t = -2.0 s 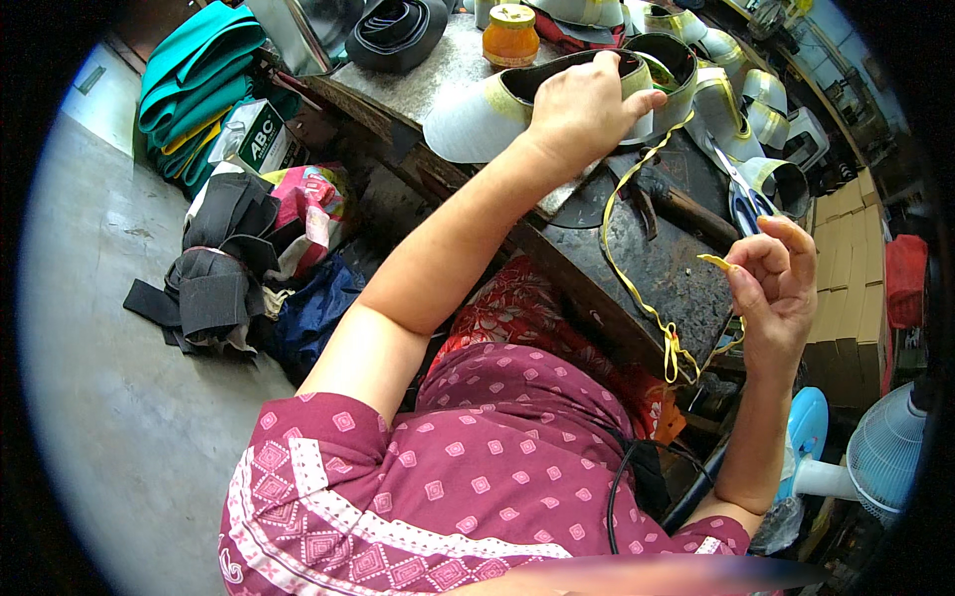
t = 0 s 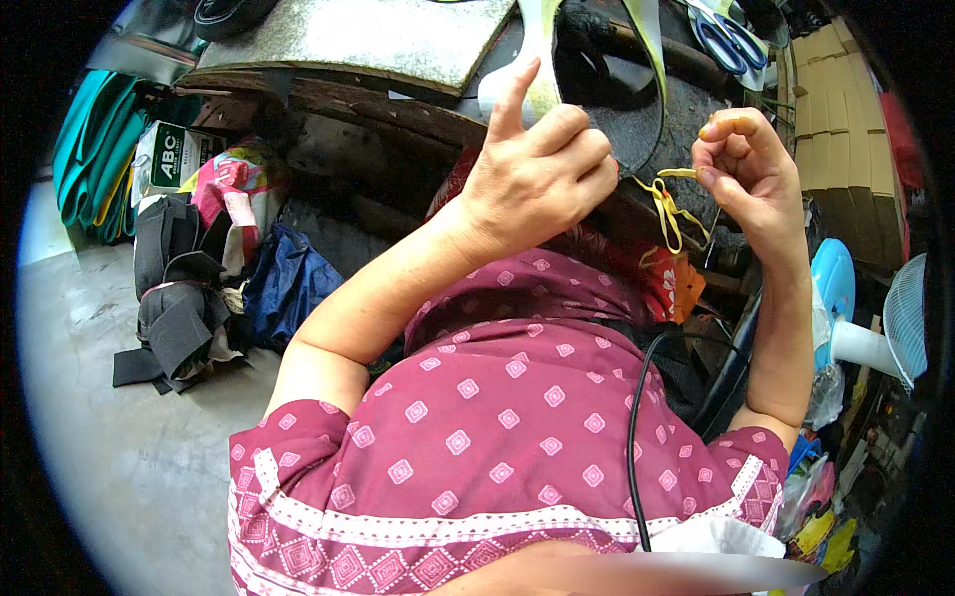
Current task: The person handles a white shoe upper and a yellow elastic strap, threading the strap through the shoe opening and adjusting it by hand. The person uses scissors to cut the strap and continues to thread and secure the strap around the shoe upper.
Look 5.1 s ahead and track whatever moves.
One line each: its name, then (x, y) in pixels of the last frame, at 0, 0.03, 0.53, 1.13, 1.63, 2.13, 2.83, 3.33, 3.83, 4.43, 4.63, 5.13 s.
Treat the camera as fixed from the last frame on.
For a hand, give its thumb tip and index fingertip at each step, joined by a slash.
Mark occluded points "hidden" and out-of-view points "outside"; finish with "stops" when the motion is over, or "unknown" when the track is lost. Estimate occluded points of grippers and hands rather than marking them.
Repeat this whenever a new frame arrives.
white shoe upper with black lining: (575, 67) (576, 64) (622, 13) (615, 20) (601, 51) (597, 50) (594, 45) (589, 44) (611, 29) (577, 69) (583, 80) (582, 89)
left hand: (592, 167)/(589, 169) (590, 167)/(590, 168) (646, 124)/(639, 72) (636, 118)/(621, 88) (591, 129)/(575, 111) (594, 124)/(580, 104) (579, 122)/(563, 112) (584, 107)/(566, 107) (626, 114)/(623, 93) (586, 165)/(595, 102) (585, 181)/(601, 114) (581, 180)/(597, 120)
right hand: (704, 165)/(698, 121) (706, 167)/(700, 124) (701, 103)/(707, 41) (667, 94)/(674, 37) (656, 105)/(656, 57) (635, 98)/(638, 63) (644, 77)/(643, 32) (628, 79)/(631, 21) (664, 98)/(669, 33) (669, 171)/(659, 103) (662, 121)/(648, 53) (621, 112)/(605, 48)

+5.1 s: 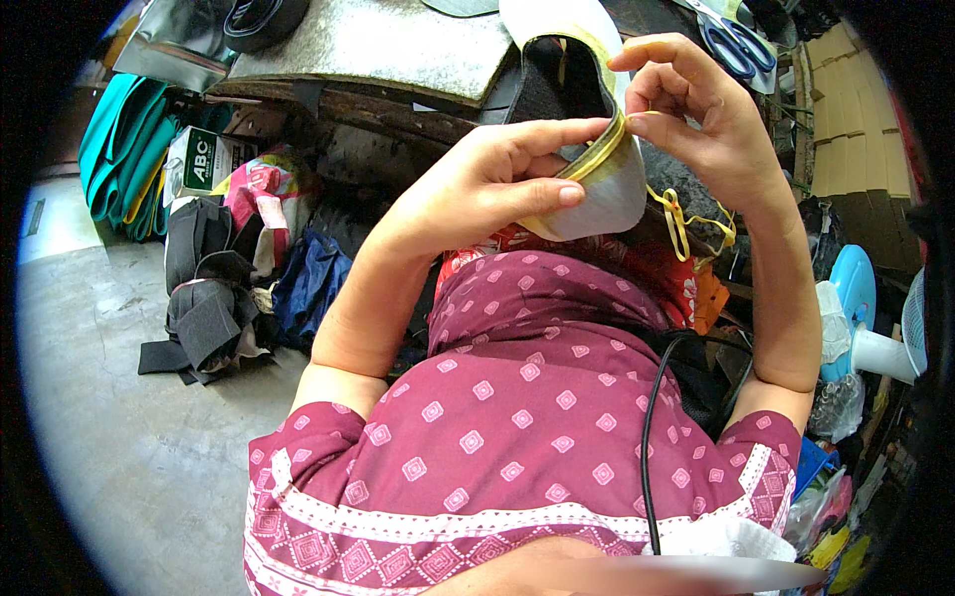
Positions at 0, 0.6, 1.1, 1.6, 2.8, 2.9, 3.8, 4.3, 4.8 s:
white shoe upper with black lining: (589, 104) (634, 119) (603, 129) (598, 134) (634, 93) (675, 63) (609, 75) (607, 79) (602, 82)
yellow elastic strap: (671, 206) (658, 163) (663, 210) (661, 213) (652, 223) (646, 227) (640, 225) (625, 227) (623, 227)
left hand: (590, 192)/(606, 134) (588, 205)/(612, 146) (585, 189)/(598, 148) (593, 162)/(588, 130) (625, 138)/(623, 117) (618, 119)/(621, 92) (626, 137)/(616, 110) (621, 143)/(612, 119) (622, 149)/(609, 131)
right hand: (629, 125)/(609, 63) (684, 158)/(674, 79) (636, 127)/(623, 76) (617, 137)/(605, 87) (660, 131)/(662, 63) (679, 139)/(688, 76) (680, 106)/(681, 50) (674, 115)/(671, 54) (656, 126)/(653, 79)

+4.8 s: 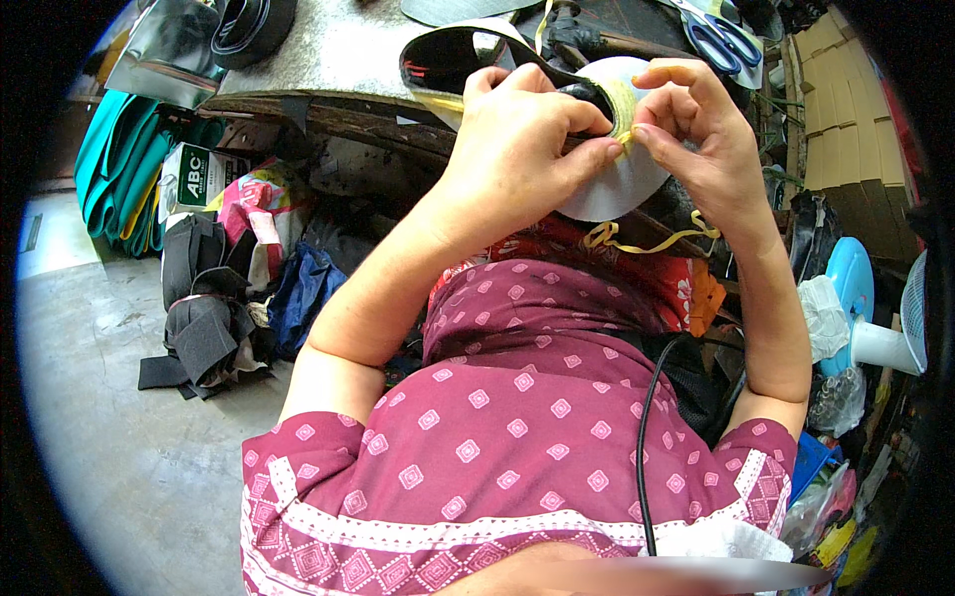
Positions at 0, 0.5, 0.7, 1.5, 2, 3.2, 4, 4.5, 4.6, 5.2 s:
white shoe upper with black lining: (582, 86) (600, 101) (600, 101) (596, 107) (589, 106) (587, 136) (592, 158) (590, 158) (594, 150) (600, 155)
yellow elastic strap: (609, 232) (614, 229) (617, 236) (611, 245) (618, 139) (671, 148) (640, 164) (614, 150) stops
left hand: (605, 153)/(592, 136) (590, 135)/(588, 122) (585, 143)/(588, 121) (605, 161)/(592, 142) (603, 162)/(589, 141) (587, 190)/(589, 163) (579, 180)/(573, 154) (586, 183)/(575, 163) (586, 176)/(573, 157) (599, 183)/(587, 156)
right hand: (639, 128)/(634, 80) (670, 137)/(671, 78) (664, 111)/(659, 49) (649, 124)/(635, 47) (625, 126)/(598, 63) (727, 89)/(720, 32) (646, 157)/(633, 65) (620, 137)/(603, 77) (615, 140)/(595, 78) (623, 140)/(607, 80)

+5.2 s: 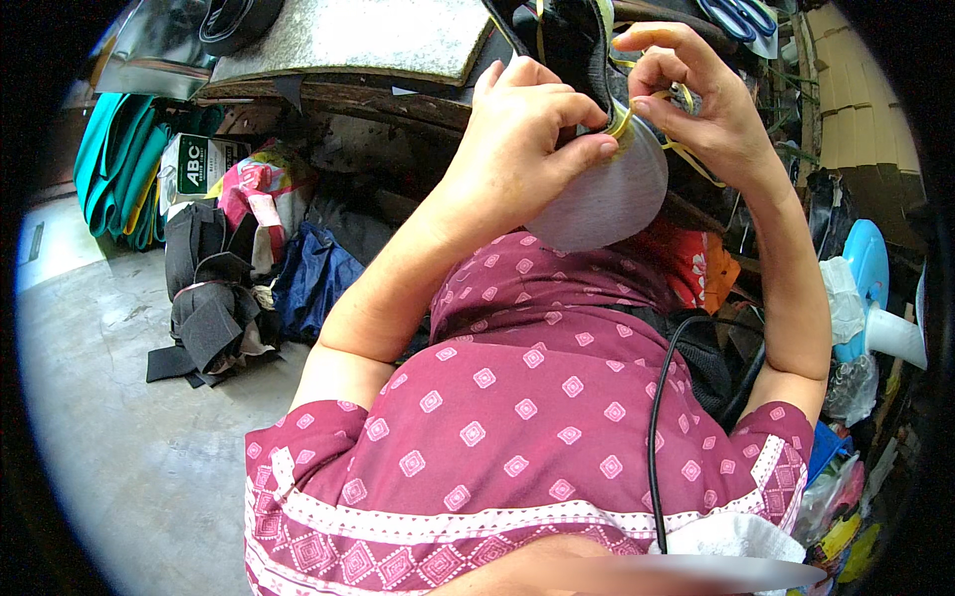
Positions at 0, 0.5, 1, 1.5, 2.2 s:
white shoe upper with black lining: (609, 122) (664, 134) (579, 140) (589, 142) (603, 150)
yellow elastic strap: (627, 119) (689, 104) (597, 121) (599, 113) (615, 123)
left hand: (608, 151)/(595, 123) (653, 125)/(646, 106) (549, 152)/(546, 129) (568, 154)/(561, 129) (596, 157)/(582, 137)
right hand: (633, 106)/(614, 43) (706, 96)/(702, 13) (605, 119)/(573, 57) (608, 101)/(577, 41) (640, 116)/(598, 64)

